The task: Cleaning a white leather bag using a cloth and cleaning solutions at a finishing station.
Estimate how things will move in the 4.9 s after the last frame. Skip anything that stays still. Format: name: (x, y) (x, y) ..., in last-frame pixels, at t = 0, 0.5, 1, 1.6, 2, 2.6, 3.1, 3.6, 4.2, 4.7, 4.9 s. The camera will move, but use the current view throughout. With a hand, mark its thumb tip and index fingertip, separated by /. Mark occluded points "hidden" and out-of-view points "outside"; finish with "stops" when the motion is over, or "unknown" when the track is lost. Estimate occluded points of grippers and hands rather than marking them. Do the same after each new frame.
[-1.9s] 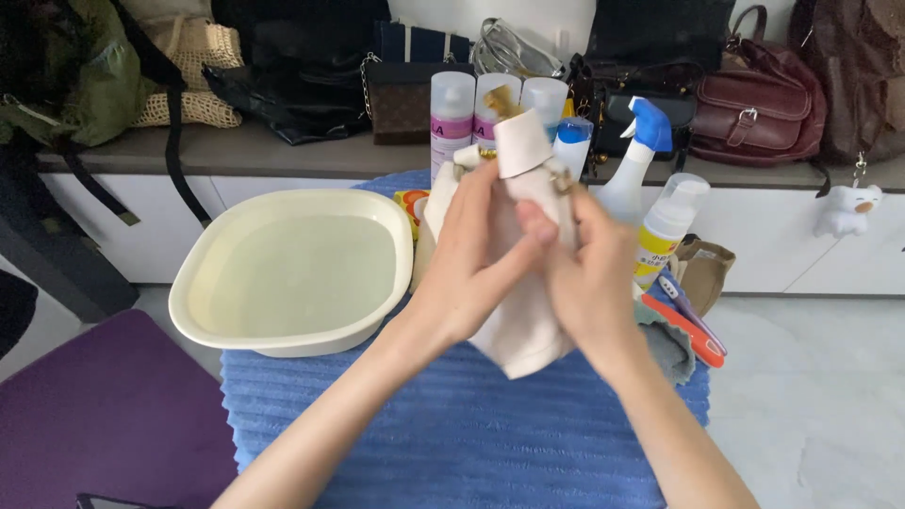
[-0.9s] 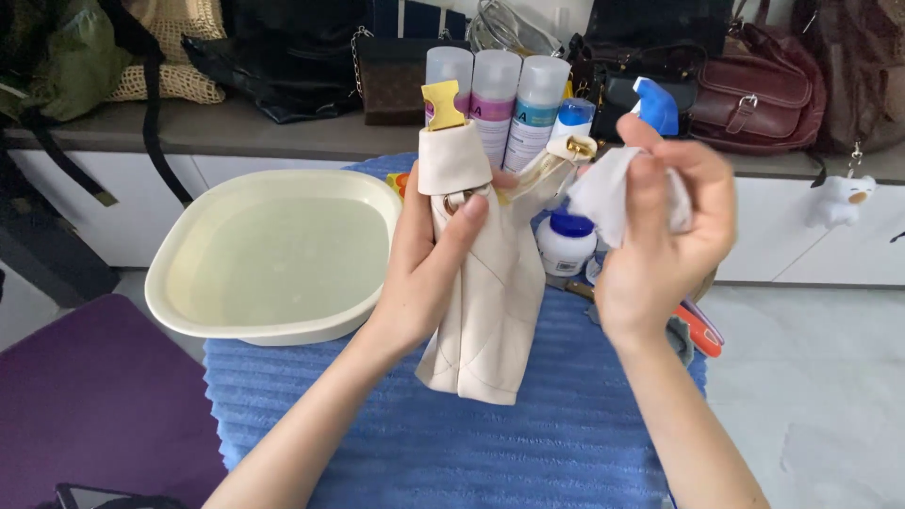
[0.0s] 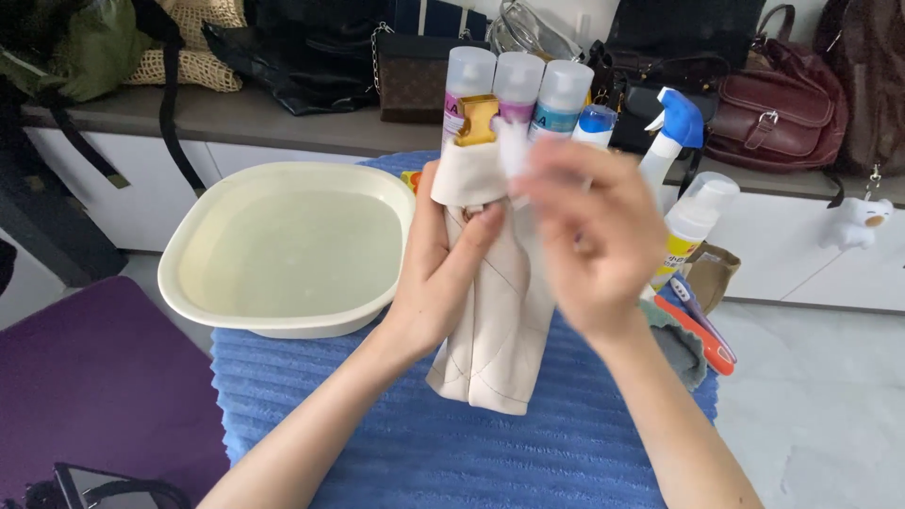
white quilted leather handbag: (493, 283) (493, 289) (494, 293) (489, 300) (491, 298) (462, 276) (450, 282) (464, 270) (455, 271) stops
small white wipe cloth: (520, 158) (539, 176) (555, 187) (537, 199) (554, 168) (481, 216) (450, 251) (508, 198) (472, 367) (444, 293) (452, 334)
left hand: (487, 212)/(485, 170) (491, 214)/(486, 160) (503, 232)/(504, 167) (498, 231)/(510, 186) (495, 237)/(460, 175) (424, 166)/(428, 142) (382, 177)/(378, 142) (396, 177)/(393, 137) (403, 184)/(401, 143) (428, 200)/(417, 158) (434, 207)/(431, 172)
right hand: (539, 186)/(510, 182) (556, 186)/(544, 177) (578, 180)/(582, 171) (514, 196)/(527, 203) (552, 172)/(568, 137) (495, 220)/(474, 191) (467, 249)/(442, 245) (521, 194)/(502, 187) (482, 367)/(472, 365) (428, 300)/(430, 284) (435, 343)/(437, 341)

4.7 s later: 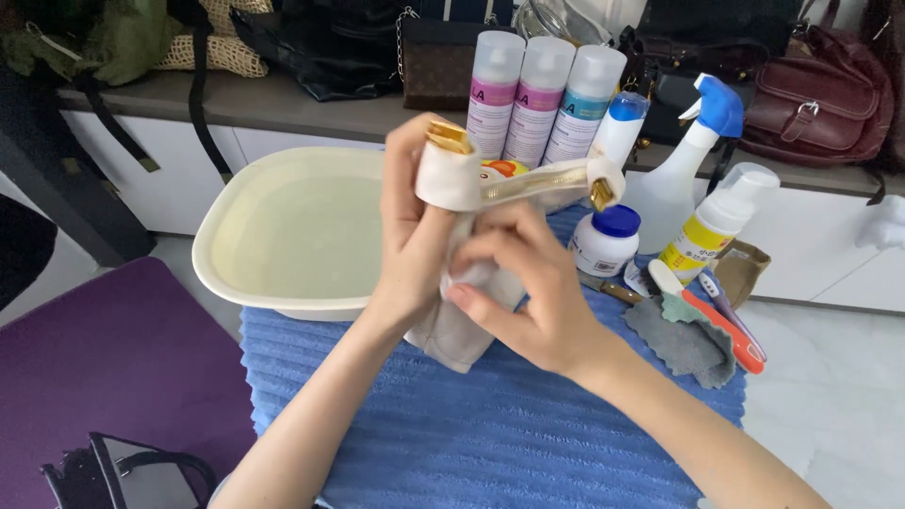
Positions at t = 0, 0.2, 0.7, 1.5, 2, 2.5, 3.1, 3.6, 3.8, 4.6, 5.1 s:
white quilted leather handbag: (474, 247) (480, 249) (524, 271) (526, 273) (511, 269) (527, 283) (465, 299) (451, 310) (448, 303) (478, 323) (455, 320)
small white wipe cloth: (471, 276) (475, 319) (600, 253) (505, 397) (485, 327) (531, 351) (527, 312) (455, 297) (498, 274) (573, 174) (477, 234)
left hand: (459, 180)/(449, 137) (465, 188)/(463, 151) (475, 178)/(446, 132) (554, 196)/(570, 136) (519, 229)/(566, 178) (525, 206)/(540, 143) (376, 218)/(377, 172) (408, 296)/(367, 237) (417, 290)/(352, 240) (381, 289)/(357, 256) (364, 289)/(350, 264)
right hand: (455, 282)/(457, 266) (457, 327)/(460, 325) (627, 251)/(641, 236) (514, 403)/(511, 399) (482, 329)/(471, 315) (558, 345)/(553, 353) (545, 326)/(534, 324) (464, 311)/(457, 300) (493, 279)/(485, 276) (599, 184)/(605, 140) (504, 268)/(486, 249)

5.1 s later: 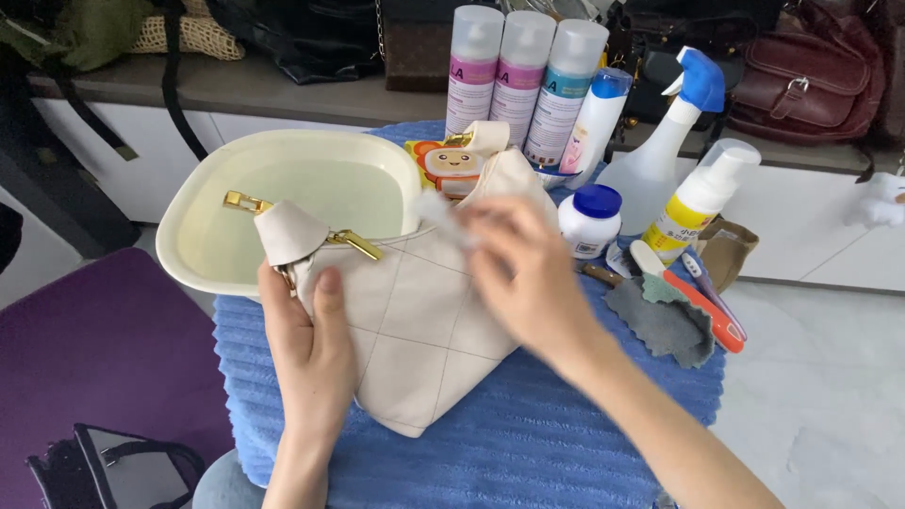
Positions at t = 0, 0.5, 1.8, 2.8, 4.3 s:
white quilted leather handbag: (421, 304) (422, 296) (407, 281) (407, 281) (395, 284)
small white wipe cloth: (443, 216) (513, 198) (408, 307) (438, 320) (372, 376)
left hand: (324, 274)/(312, 249) (308, 275)/(301, 254) (280, 282)/(278, 272) (281, 284)/(283, 270) (254, 292)/(263, 240)
right hand: (471, 251)/(453, 231) (501, 220)/(475, 185) (413, 469)/(383, 352) (432, 441)/(416, 340) outside/(363, 386)

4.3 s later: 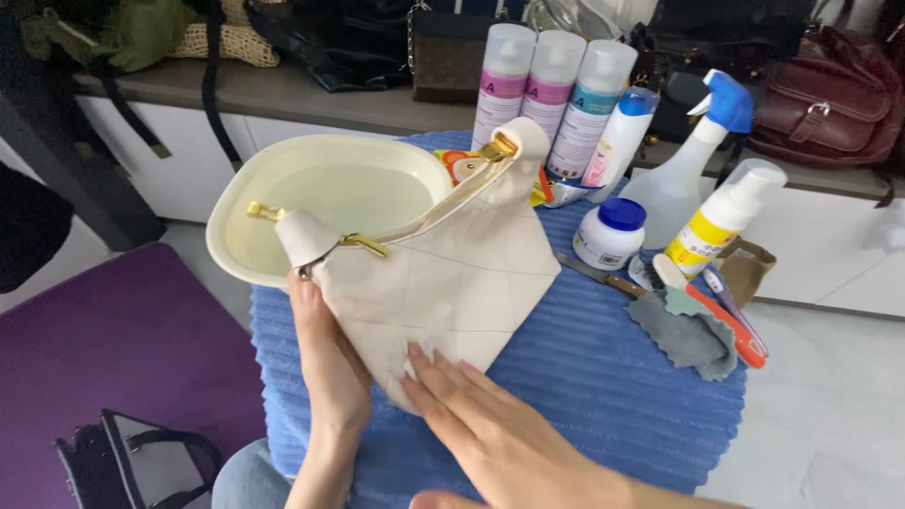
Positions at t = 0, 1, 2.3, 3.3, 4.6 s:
small white wipe cloth: (414, 365) (379, 269) (377, 302) (385, 292) (468, 249)
left hand: (313, 280)/(317, 233) (292, 292)/(322, 233) (348, 285)/(325, 242) stops
right hand: (412, 500)/(406, 374) (407, 407)/(371, 308) (418, 376)/(394, 319) (428, 338)/(406, 306) (463, 255)/(461, 238)

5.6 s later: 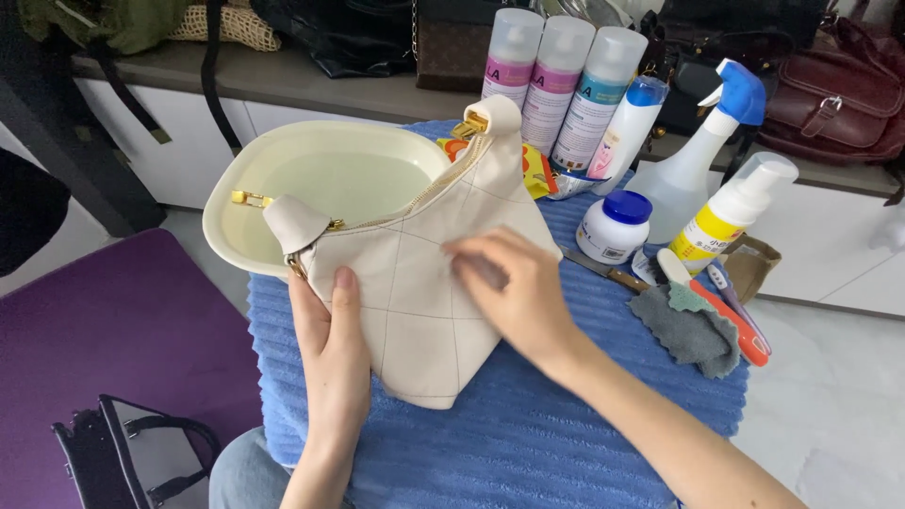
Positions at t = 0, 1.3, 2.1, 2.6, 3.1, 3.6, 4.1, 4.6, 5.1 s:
small white wipe cloth: (450, 256) (354, 282) (329, 285) (415, 400) (338, 325) (441, 307) (446, 361) (493, 213) (457, 384)
left hand: (341, 270)/(311, 220) (329, 267)/(298, 227) (297, 267)/(288, 234) (309, 272)/(319, 237) (237, 296)/(294, 224) (401, 288)/(327, 229) (351, 280)/(303, 230) stops
right hand: (456, 264)/(443, 251) (375, 288)/(356, 290) (348, 287)/(324, 285) (421, 371)/(394, 388) (375, 350)/(352, 354) (459, 310)/(431, 290) (444, 357)/(429, 371) (511, 238)/(495, 224) (470, 379)/(457, 403)

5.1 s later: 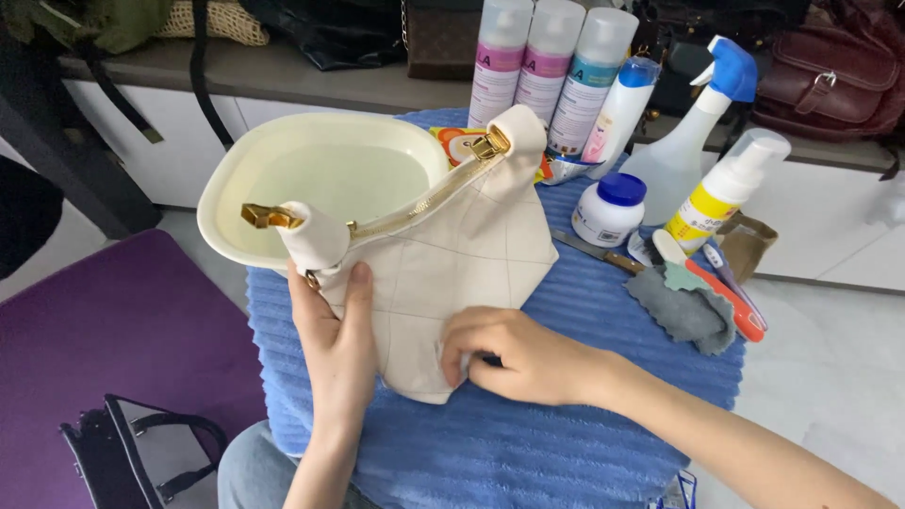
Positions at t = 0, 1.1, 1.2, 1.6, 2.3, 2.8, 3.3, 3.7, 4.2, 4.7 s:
white quilted leather handbag: (436, 262) (429, 263) (429, 263) (425, 263) (421, 266) (421, 262) (446, 285) (512, 277) (639, 278) (618, 310)
small white wipe cloth: (455, 368) (513, 264) (485, 292) (449, 346) (468, 352) (340, 251) (444, 378) (695, 243) (883, 228) (815, 241)
left hand: (351, 269)/(299, 220) (354, 266)/(306, 222) (355, 265)/(309, 223) (355, 267)/(313, 223) (353, 268)/(315, 225) (281, 277)/(308, 214) (421, 291)/(359, 252) (451, 291)/(444, 256) (535, 151)/(498, 124) (720, 252)/(699, 237)
right hand: (467, 363)/(455, 386) (515, 271)/(494, 263) (492, 304)/(468, 296) (476, 347)/(454, 335) (496, 417)/(439, 362) (391, 300)/(351, 251) (498, 404)/(446, 387) (635, 242)/(694, 169) outside/(881, 168) (768, 215)/(823, 154)

